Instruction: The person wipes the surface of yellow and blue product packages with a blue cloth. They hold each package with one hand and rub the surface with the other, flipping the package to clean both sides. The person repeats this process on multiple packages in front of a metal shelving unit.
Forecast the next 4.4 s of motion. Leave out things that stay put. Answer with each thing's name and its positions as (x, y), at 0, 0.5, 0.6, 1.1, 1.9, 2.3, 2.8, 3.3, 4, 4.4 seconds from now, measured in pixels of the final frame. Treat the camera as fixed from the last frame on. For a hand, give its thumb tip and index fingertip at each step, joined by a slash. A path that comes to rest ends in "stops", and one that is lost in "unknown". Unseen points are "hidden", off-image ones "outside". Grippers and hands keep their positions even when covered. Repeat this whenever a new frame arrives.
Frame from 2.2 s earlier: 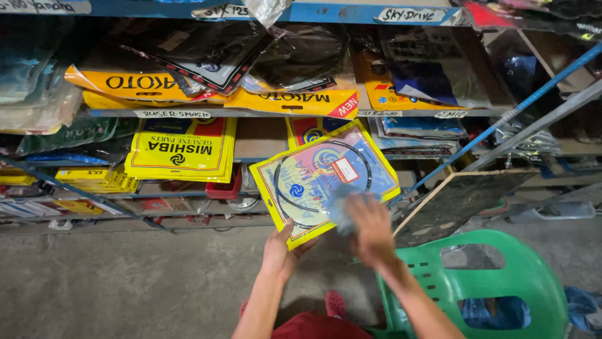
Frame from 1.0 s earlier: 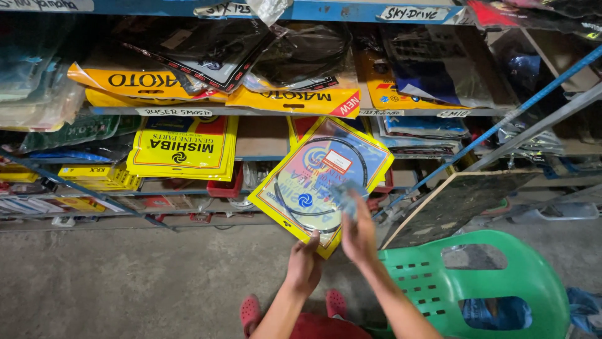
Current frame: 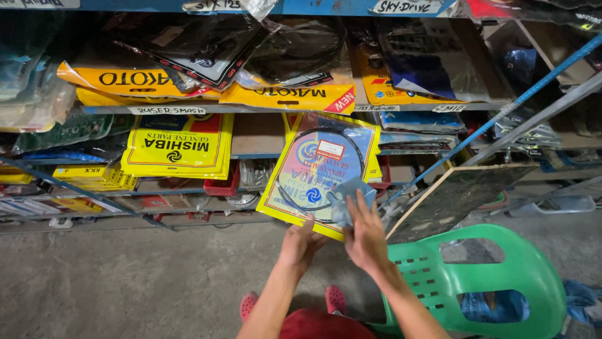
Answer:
blue cloth: (350, 200) (344, 213) (333, 228) (344, 216) (335, 218) (348, 217) (343, 212) (357, 194) (329, 215) (321, 227)
right hand: (346, 227)/(347, 196) (338, 234)/(339, 206) (338, 261)/(328, 229) (356, 230)/(342, 212) (350, 243)/(330, 213) (360, 244)/(344, 214) (349, 234)/(334, 208) (356, 219)/(357, 189) (329, 245)/(328, 214) (318, 260)/(317, 226)

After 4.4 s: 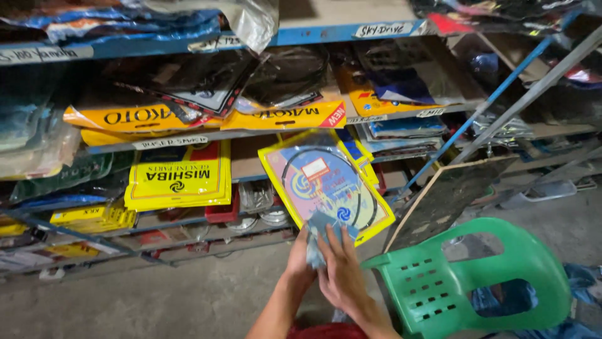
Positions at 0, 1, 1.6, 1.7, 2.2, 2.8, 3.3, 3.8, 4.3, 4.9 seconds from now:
blue cloth: (325, 233) (363, 217) (383, 203) (379, 204) (360, 203) (359, 212) (341, 217) (354, 208) (337, 218) (327, 229)
left hand: (305, 226)/(321, 223) (316, 225)/(332, 216) (324, 217)/(338, 215) (324, 217)/(339, 215) (322, 214)/(342, 211) (317, 219)/(322, 214) (317, 225)/(325, 222) (264, 227)/(295, 208) (307, 227)/(311, 223) (309, 239)/(313, 227)
right hand: (326, 265)/(320, 232) (354, 234)/(349, 209) (390, 212)/(378, 217) (373, 217)/(367, 199) (369, 226)/(363, 198) (373, 233)/(353, 208) (355, 235)/(334, 213) (348, 224)/(346, 208) (340, 238)/(331, 218) (340, 245)/(316, 226)

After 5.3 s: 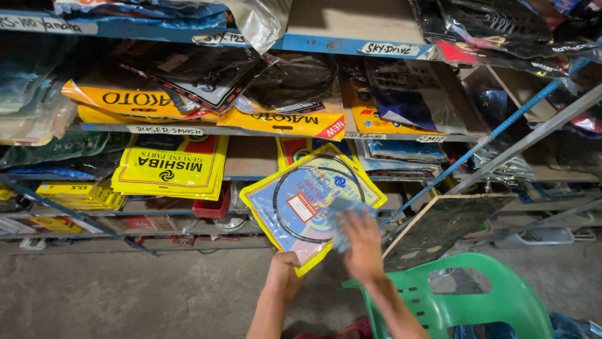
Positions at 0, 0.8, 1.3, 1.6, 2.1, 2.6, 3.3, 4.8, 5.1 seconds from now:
yellow and blue Mishiba cable package: (313, 205) (309, 197) (308, 208) (306, 209) (303, 207) (329, 175) (315, 221) (304, 221) (302, 221)
blue cloth: (347, 222) (312, 213) (321, 201) (290, 230) (289, 231) (387, 218) hidden (329, 215) (318, 228)
left hand: (297, 265)/(310, 242) (278, 241)/(291, 236) (282, 246)/(291, 241) (276, 246)/(284, 250) (269, 240)/(276, 245) (278, 239)/(265, 225) (276, 258)/(280, 253) (278, 259)/(288, 253) (277, 258)/(286, 253)
right hand: (356, 245)/(338, 213) (313, 242)/(308, 211) (314, 217)/(318, 192) (303, 251)/(283, 226) (315, 247)/(285, 226) (360, 219)/(356, 199) (361, 226)/(343, 223) (329, 229)/(316, 209) (319, 225)/(303, 221)

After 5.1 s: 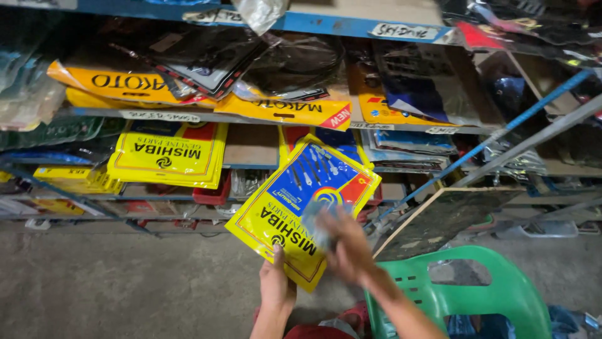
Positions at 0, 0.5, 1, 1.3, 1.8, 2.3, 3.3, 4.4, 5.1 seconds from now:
blue cloth: (320, 220) (345, 190) (329, 207) (323, 216) (345, 186) (308, 236) (338, 202) (327, 213) (315, 223)
right hand: (320, 218)/(304, 212) (336, 208)/(334, 188) (328, 222)/(316, 205) (320, 233)/(302, 216) (343, 204)/(342, 182) (320, 254)/(297, 232) (326, 216)/(326, 188) (326, 222)/(309, 209) (317, 236)/(297, 223)

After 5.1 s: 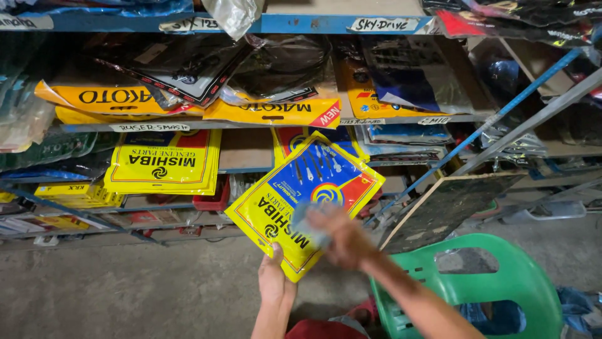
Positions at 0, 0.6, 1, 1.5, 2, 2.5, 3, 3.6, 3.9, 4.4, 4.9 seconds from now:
yellow and blue Mishiba cable package: (305, 204) (306, 203) (302, 204) (304, 205) (306, 205) (305, 205) (306, 209) (303, 216) (303, 228) (320, 197) (318, 208)
blue cloth: (311, 223) (295, 244) (328, 203) (345, 181) (318, 216) (289, 252) (299, 252) (348, 198) (373, 196) (388, 224) (416, 206)
left hand: (275, 247)/(282, 237) (275, 246)/(282, 237) (275, 245)/(282, 236) (275, 244)/(284, 235) (277, 246)/(282, 235) (274, 247)/(283, 236) (274, 248)/(284, 239) (270, 249)/(276, 243) (265, 254)/(271, 245) (256, 228)/(304, 211) (287, 233)/(296, 226)
right hand: (313, 235)/(294, 224) (302, 272)/(284, 242) (317, 215)/(308, 194) (346, 200)/(345, 176) (318, 226)/(301, 217) (310, 280)/(281, 247) (311, 277)/(291, 245) (347, 218)/(343, 195) (369, 206)/(366, 198) (367, 222)/(369, 217) (418, 209)/(418, 197)

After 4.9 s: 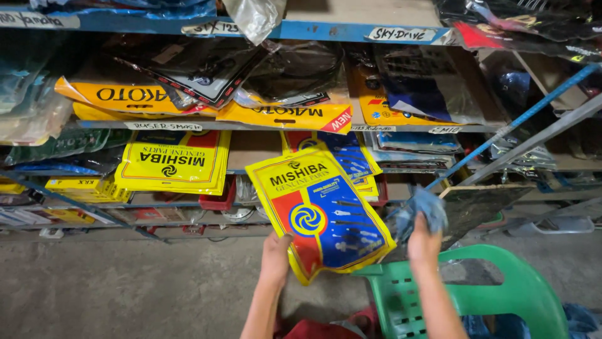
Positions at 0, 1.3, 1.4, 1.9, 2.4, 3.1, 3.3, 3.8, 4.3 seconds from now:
yellow and blue Mishiba cable package: (321, 213) (309, 204) (306, 203) (310, 203) (309, 206) (308, 206) (310, 207) (307, 207) (304, 206)
blue cloth: (419, 213) (386, 202) (383, 190) (309, 237) (330, 210) (323, 212) (293, 240) (336, 201) (350, 186)
left hand: (289, 237)/(298, 230) (293, 242)/(296, 240) (293, 243)/(297, 238) (293, 254)/(296, 239) (289, 247)/(297, 241) stops
right hand: (420, 216)/(420, 204) (385, 206)/(389, 194) (379, 187)/(383, 180) (315, 271)/(297, 238) (321, 224)/(308, 206) (317, 229)/(304, 208) (297, 269)/(282, 242) (329, 221)/(316, 198) (340, 206)/(344, 181)

